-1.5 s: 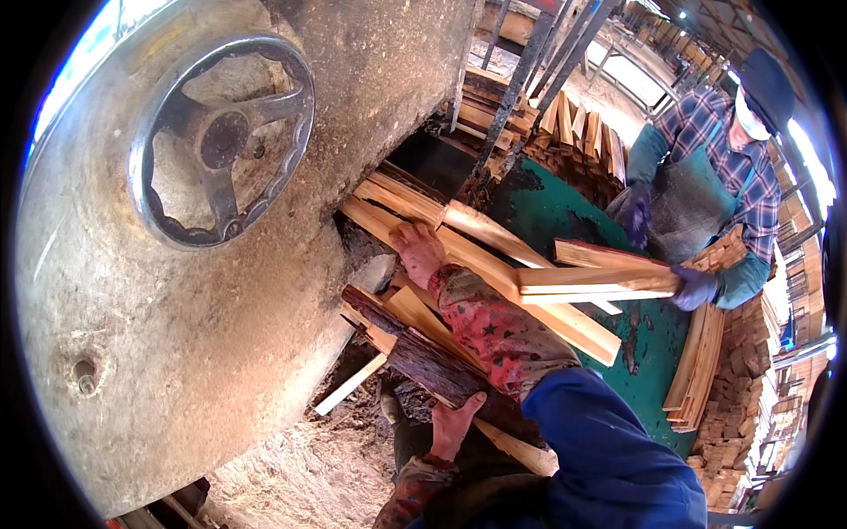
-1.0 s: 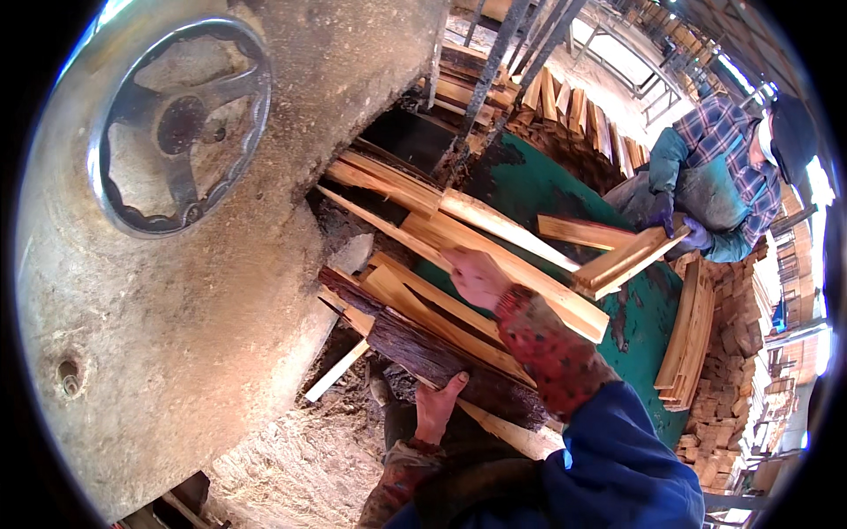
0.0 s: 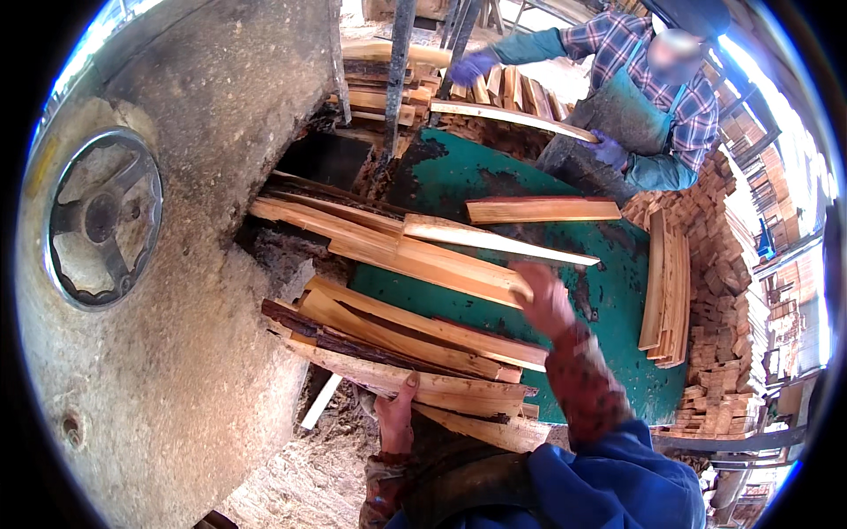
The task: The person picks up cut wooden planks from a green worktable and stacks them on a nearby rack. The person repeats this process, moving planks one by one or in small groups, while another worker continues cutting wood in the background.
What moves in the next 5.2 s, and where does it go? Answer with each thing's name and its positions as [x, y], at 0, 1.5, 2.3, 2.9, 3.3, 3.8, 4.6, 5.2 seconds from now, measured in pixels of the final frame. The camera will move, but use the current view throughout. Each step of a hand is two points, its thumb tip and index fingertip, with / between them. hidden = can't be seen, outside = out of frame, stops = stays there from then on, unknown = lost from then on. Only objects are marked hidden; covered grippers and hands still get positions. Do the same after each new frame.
bundle of bark-edged wood slabs: [404, 360] [378, 347] [389, 347] [392, 349] [382, 346] [371, 347] [397, 355] [397, 347]
curved pale wood slab: [404, 382] [393, 385] [378, 364] [382, 370] [379, 365] [375, 373] [393, 379] [403, 382]
broad reddish-brown bark slab: [543, 209] [543, 209] [543, 209] [543, 209] [543, 209] [543, 209] [403, 310] [392, 318]
left hand: [414, 378]/[401, 370] [420, 374]/[414, 368] [419, 381]/[414, 373] [426, 372]/[408, 361] [431, 370]/[415, 361] [426, 377]/[413, 366] [420, 379]/[400, 367] [417, 380]/[393, 367]
right hand: [515, 292]/[516, 268] [381, 309]/[377, 285] [466, 379]/[468, 368] [454, 382]/[447, 365] [318, 262]/[314, 233] [375, 349]/[369, 318] [461, 358]/[461, 304] [448, 327]/[447, 302]

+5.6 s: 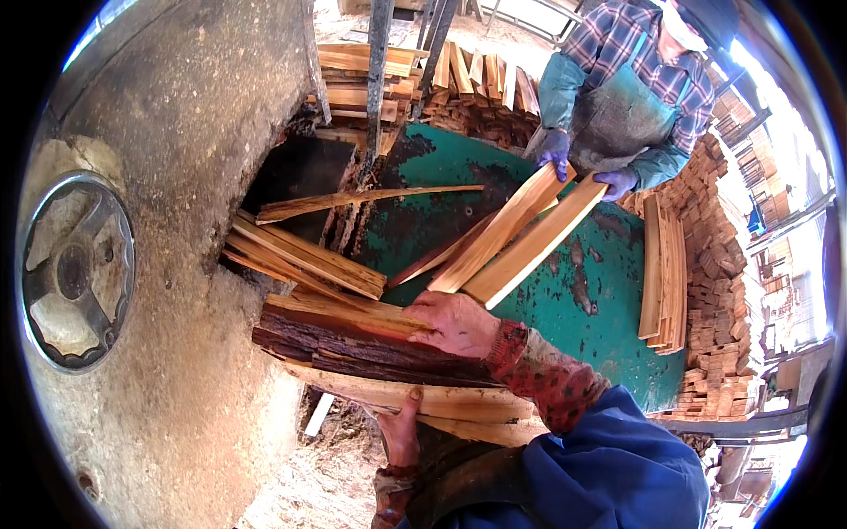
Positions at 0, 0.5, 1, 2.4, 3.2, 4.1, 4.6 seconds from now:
broad reddish-brown bark slab: [384, 328] [384, 329] [416, 333] [419, 339] [384, 337] hidden hidden
bunch of dark bark offcuts: [492, 235] [492, 235] [514, 258] [555, 318] [481, 324] [412, 355] [404, 358]
pair of narrow pale wood offcuts: hidden hidden hidden [497, 242] [497, 242] [505, 261] [515, 291]
right hand: [415, 339]/[410, 317] [429, 280]/[428, 254] [505, 249]/[507, 230] [581, 340]/[581, 311] [546, 367]/[548, 331] [509, 290]/[492, 234] [519, 301]/[516, 279]

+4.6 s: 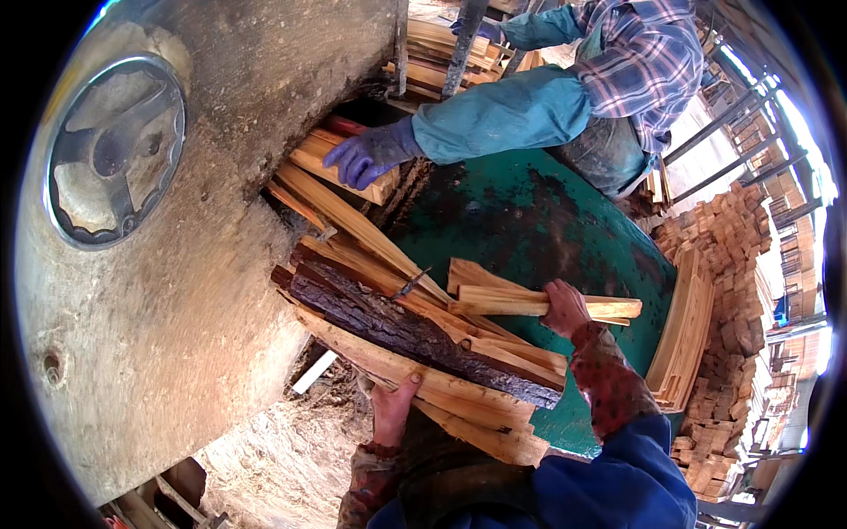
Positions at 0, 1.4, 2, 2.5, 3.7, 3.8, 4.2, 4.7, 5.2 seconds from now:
bundle of bark-edged wood slabs: [417, 344] [394, 330] [395, 333] [412, 331] [410, 341] [410, 338] stops
bunch of dark bark offcuts: [421, 333] [392, 312] [392, 313] [417, 317] [404, 321] [404, 318] [410, 321] [409, 316] [411, 323]
pair of narrow pale wood offcuts: [543, 304] [387, 251] [394, 237] [479, 279] hidden hidden hidden hidden hidden
long thin wood strips: [371, 238] [339, 215] [345, 206] [407, 253] [374, 251] [379, 253] [421, 270] [430, 274] [423, 273]
left hand: [418, 376]/[402, 360] [426, 371]/[416, 358] [425, 370]/[419, 359] [425, 371]/[416, 359] [423, 371]/[412, 357] [423, 370]/[413, 357] [424, 374]/[415, 360] stops
right hand: [543, 316]/[546, 293] [390, 278]/[402, 252] [413, 263]/[421, 240] [494, 317]/[493, 296] [420, 297]/[434, 259] [423, 299]/[435, 260] [470, 312]/[474, 277] [464, 198]/[473, 167] [470, 219]/[483, 191]

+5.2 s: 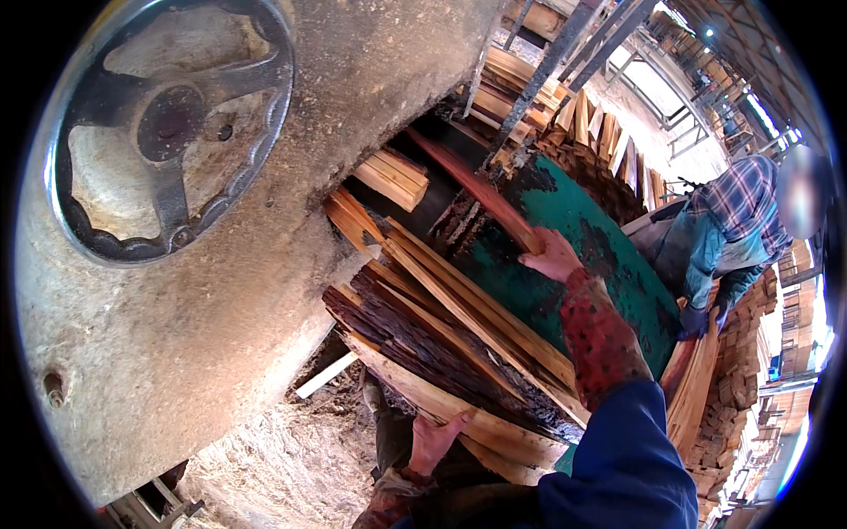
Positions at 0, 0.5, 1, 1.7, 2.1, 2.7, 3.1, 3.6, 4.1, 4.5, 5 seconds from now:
bundle of bark-edged wood slabs: [450, 368] [457, 372] [461, 371] [451, 387] [445, 399] [429, 425] [431, 428] [385, 441] [440, 463] [542, 518] outside
red wood slab: [479, 189] [534, 306] [516, 328] [514, 384] [508, 426] [509, 441] [509, 452] [441, 451] [523, 519] outside outside
left hand: [469, 413]/[459, 399] [461, 412]/[446, 396] [453, 405]/[438, 390] [422, 419]/[425, 402] [399, 409]/[412, 399] [375, 441]/[385, 433] [382, 445]/[394, 433] [338, 466]/[354, 449] [373, 489]/[398, 465] outside/[489, 514] outside
right hand: [522, 260]/[534, 232] [576, 394]/[584, 354] [524, 353]/[531, 324] [510, 399]/[528, 373] [495, 425]/[516, 410] [478, 480]/[493, 443] [478, 479]/[477, 438] [426, 489]/[434, 448] outside/[479, 489] outside outside

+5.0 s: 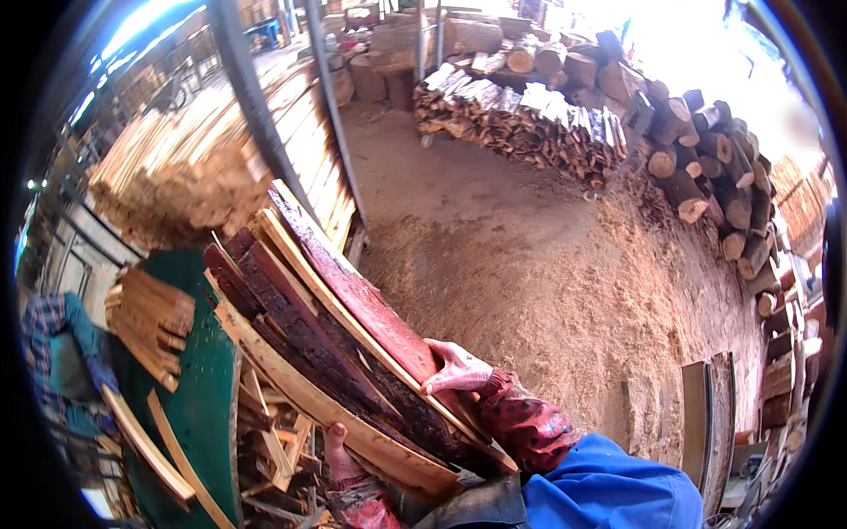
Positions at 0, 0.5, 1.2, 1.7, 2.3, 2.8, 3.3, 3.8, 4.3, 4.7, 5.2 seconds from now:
bundle of bark-edged wood slabs: [337, 354] [389, 219] [453, 130] [469, 96] [496, 86] [490, 78] [494, 68] [502, 90] stops
red wood slab: [368, 304] [415, 199] [471, 125] [487, 97] [519, 91] [500, 86] [506, 81] [520, 100] stops
left hand: [333, 425]/[342, 405] [359, 289]/[370, 290] [413, 176]/[418, 184] [448, 125]/[452, 132] [480, 98]/[483, 107] [470, 93]/[475, 103] [478, 75]/[480, 84] [494, 102]/[482, 96] stops
right hand: [420, 391]/[407, 349] [447, 264]/[445, 251] [480, 153]/[482, 157] [495, 116]/[499, 121] [512, 101]/[518, 108] [500, 93]/[504, 105] [501, 84]/[508, 97] [501, 114]/[512, 113] [501, 122]/[512, 129] [491, 122]/[495, 130] [493, 125]/[498, 133]

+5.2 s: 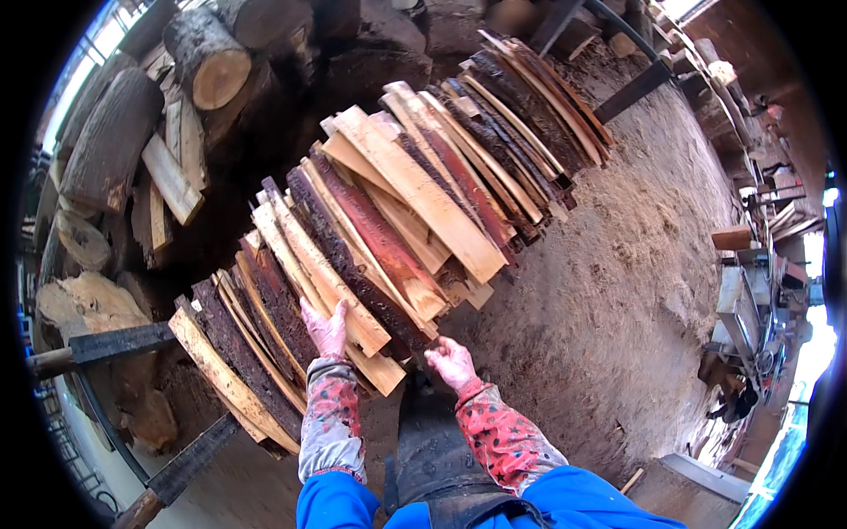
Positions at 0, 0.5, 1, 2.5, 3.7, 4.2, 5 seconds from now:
left hand: [343, 304]/[300, 300] [418, 400]/[390, 382] [456, 390]/[446, 388] [613, 409]/[609, 402] [650, 450]/[648, 447] [659, 464]/[658, 461] outside
right hand: [428, 355]/[437, 341] [499, 417]/[502, 412] [537, 445]/[535, 446] [594, 484]/[585, 485] outside outside outside

